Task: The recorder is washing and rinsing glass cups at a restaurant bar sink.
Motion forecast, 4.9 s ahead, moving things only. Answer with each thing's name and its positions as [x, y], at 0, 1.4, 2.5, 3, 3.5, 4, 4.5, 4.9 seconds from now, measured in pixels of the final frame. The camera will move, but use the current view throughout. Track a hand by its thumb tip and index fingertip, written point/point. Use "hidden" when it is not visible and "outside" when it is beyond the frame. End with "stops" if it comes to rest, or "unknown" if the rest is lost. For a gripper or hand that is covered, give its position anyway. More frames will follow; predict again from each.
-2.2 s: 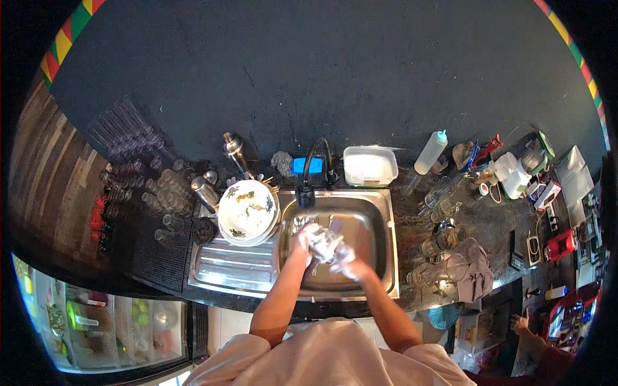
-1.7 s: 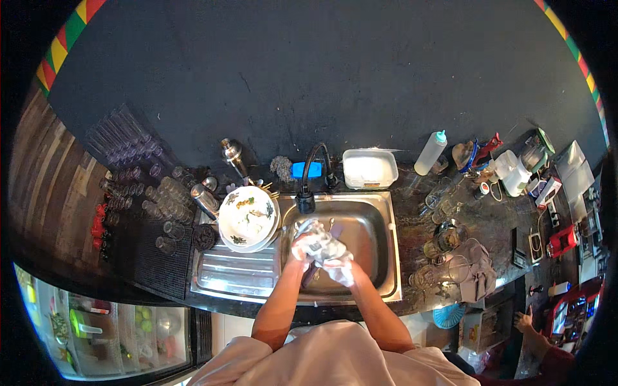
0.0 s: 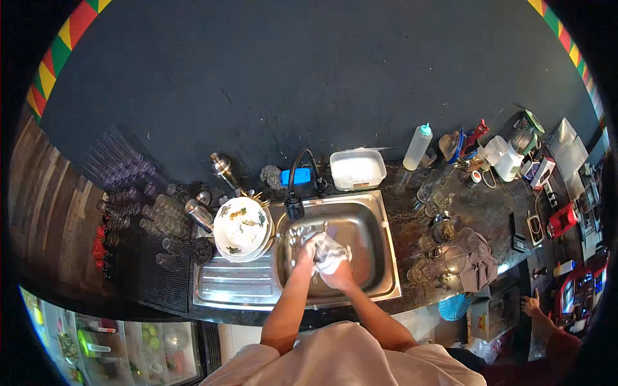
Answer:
clear glass mug: [326, 251] [311, 257] [310, 260] [310, 271] [309, 266] [310, 264] [313, 247] [328, 245]
soapy white sponge brush: [330, 263] [347, 156] [342, 168] stops
left hand: [325, 237]/[324, 233] [316, 245]/[318, 244] [314, 248]/[311, 252] [320, 262]/[315, 259] [299, 258]/[308, 254] [306, 260]/[304, 253] [322, 249]/[319, 241] [302, 221]/[308, 224]
right hand: [325, 262]/[323, 252] [351, 173]/[350, 162] [330, 199]/[335, 196] [324, 200]/[325, 190] [296, 249]/[295, 250] [288, 240]/[293, 246] [326, 228]/[324, 234] [344, 231]/[345, 238]

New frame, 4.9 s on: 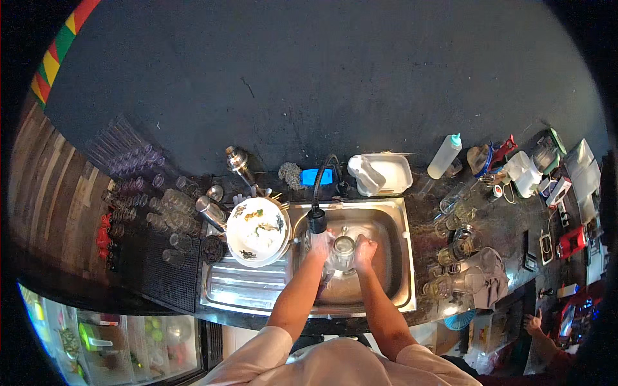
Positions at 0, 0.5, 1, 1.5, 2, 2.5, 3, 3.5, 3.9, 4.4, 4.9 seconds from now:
clear glass mug: [343, 252] [340, 253] [360, 268] [346, 256] [306, 252] [310, 254] [319, 252] [329, 251] [318, 249] [306, 260] [310, 255]
left hand: [316, 224]/[322, 227] [325, 246]/[327, 239] [333, 256]/[341, 233] [310, 240]/[314, 242] [322, 257]/[302, 242] [325, 261]/[307, 246] [329, 256]/[316, 236] [332, 243]/[330, 235] [326, 251]/[317, 238] [320, 265]/[305, 252] [322, 264]/[308, 250]
right hand: [360, 237]/[361, 246] [358, 241]/[359, 248] [380, 257]/[378, 266] [365, 243]/[365, 253] [319, 225]/[319, 232] [323, 226]/[324, 237] [336, 233]/[333, 238] [347, 233]/[341, 237] [337, 234]/[332, 237] [326, 229]/[317, 234] [328, 235]/[324, 239]

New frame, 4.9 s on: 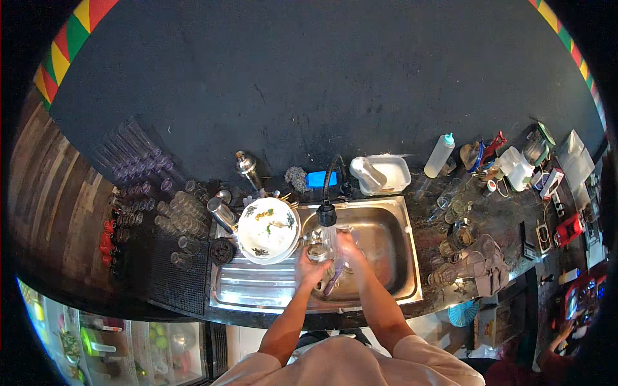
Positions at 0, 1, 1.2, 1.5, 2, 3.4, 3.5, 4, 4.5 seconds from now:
clear glass mug: [319, 253] [333, 256] [330, 246] [329, 248] [328, 248] [333, 243] [332, 243] [324, 244] [328, 267]
left hand: [331, 260]/[317, 248] [322, 241]/[338, 242] [321, 241]/[336, 239] [320, 242]/[333, 239] [333, 261]/[325, 239] [341, 251]/[330, 231] [339, 251]/[329, 232] [340, 252]/[326, 235] [328, 258]/[329, 256]
right hand: [335, 233]/[331, 236] [343, 234]/[342, 237] [345, 231]/[343, 240] [347, 234]/[348, 242] [336, 229]/[330, 233] [346, 226]/[339, 224] [344, 225]/[337, 223] [337, 237]/[330, 240] [339, 250]/[333, 252]

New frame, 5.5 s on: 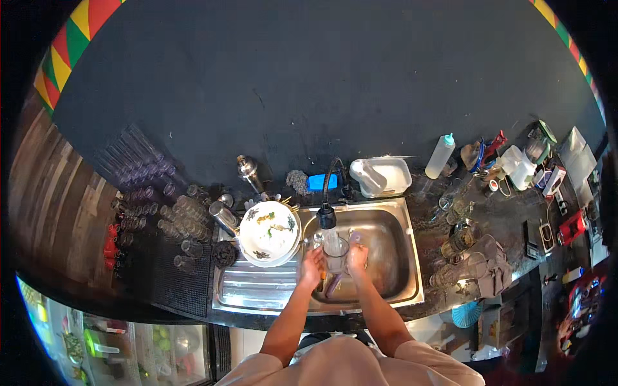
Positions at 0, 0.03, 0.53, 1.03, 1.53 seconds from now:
clear glass mug: [336, 253] [340, 252] [333, 252] [331, 254] [335, 274]
left hand: [313, 248]/[324, 248] [316, 248]/[328, 248] [314, 250]/[324, 252] [314, 251]/[324, 252] [333, 265]/[339, 267]

